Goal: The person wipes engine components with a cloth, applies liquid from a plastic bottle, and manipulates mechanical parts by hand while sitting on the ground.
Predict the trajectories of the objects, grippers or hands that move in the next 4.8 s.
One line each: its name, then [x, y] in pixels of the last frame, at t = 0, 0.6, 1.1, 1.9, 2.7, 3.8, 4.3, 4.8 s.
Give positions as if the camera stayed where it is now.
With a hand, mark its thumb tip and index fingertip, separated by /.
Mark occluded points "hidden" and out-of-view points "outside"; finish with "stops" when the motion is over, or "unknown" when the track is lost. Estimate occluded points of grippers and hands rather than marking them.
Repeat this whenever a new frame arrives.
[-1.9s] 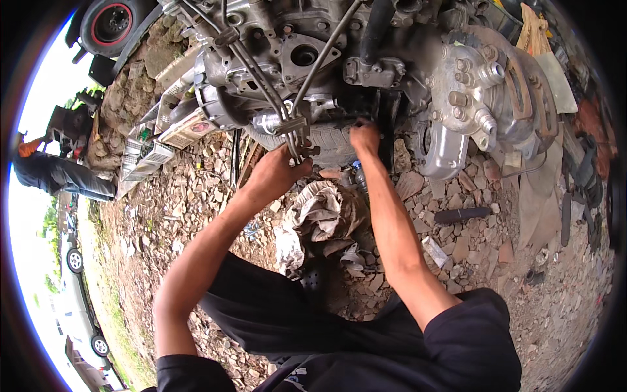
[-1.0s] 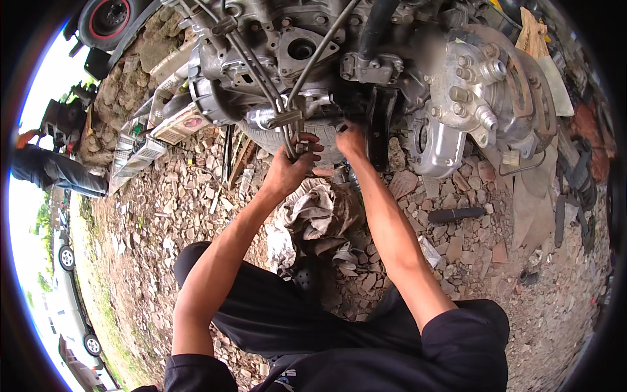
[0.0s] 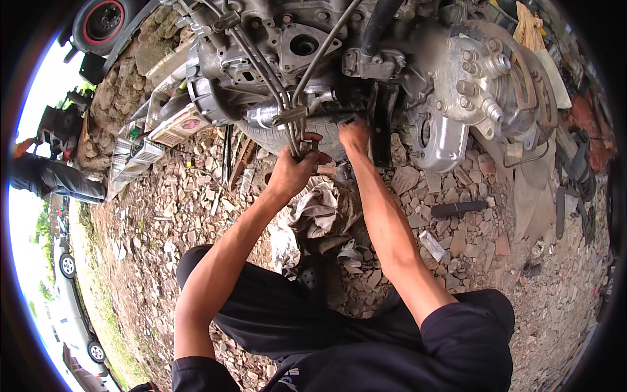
small dark hand tool: [346, 121] [348, 124] [340, 117] [331, 118] [343, 112] [342, 118] [346, 113] [340, 116]
right hand: [342, 120]/[353, 110] [341, 123]/[343, 117] [337, 120]/[340, 113] [329, 120]/[331, 113] [341, 110]/[343, 104] [342, 119]/[343, 111] [345, 112]/[344, 107] [338, 112]/[340, 100]

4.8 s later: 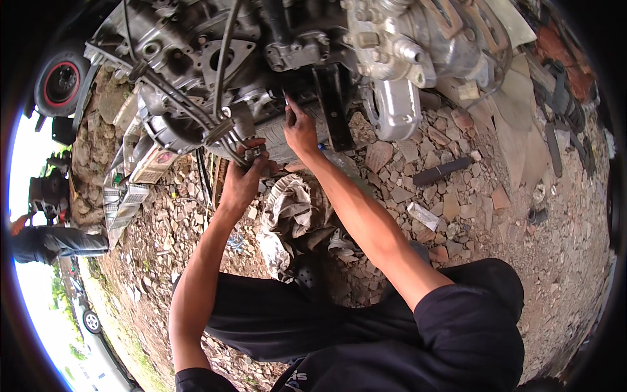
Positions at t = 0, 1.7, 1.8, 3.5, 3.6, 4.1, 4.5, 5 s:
small dark hand tool: [290, 113] [287, 120] [289, 120] [272, 108] [270, 107] hidden hidden hidden
right hand: [287, 110]/[285, 97] [289, 125]/[287, 116] [290, 124]/[289, 115] [274, 107]/[274, 116] [272, 105]/[272, 114] [272, 103]/[275, 103] stops

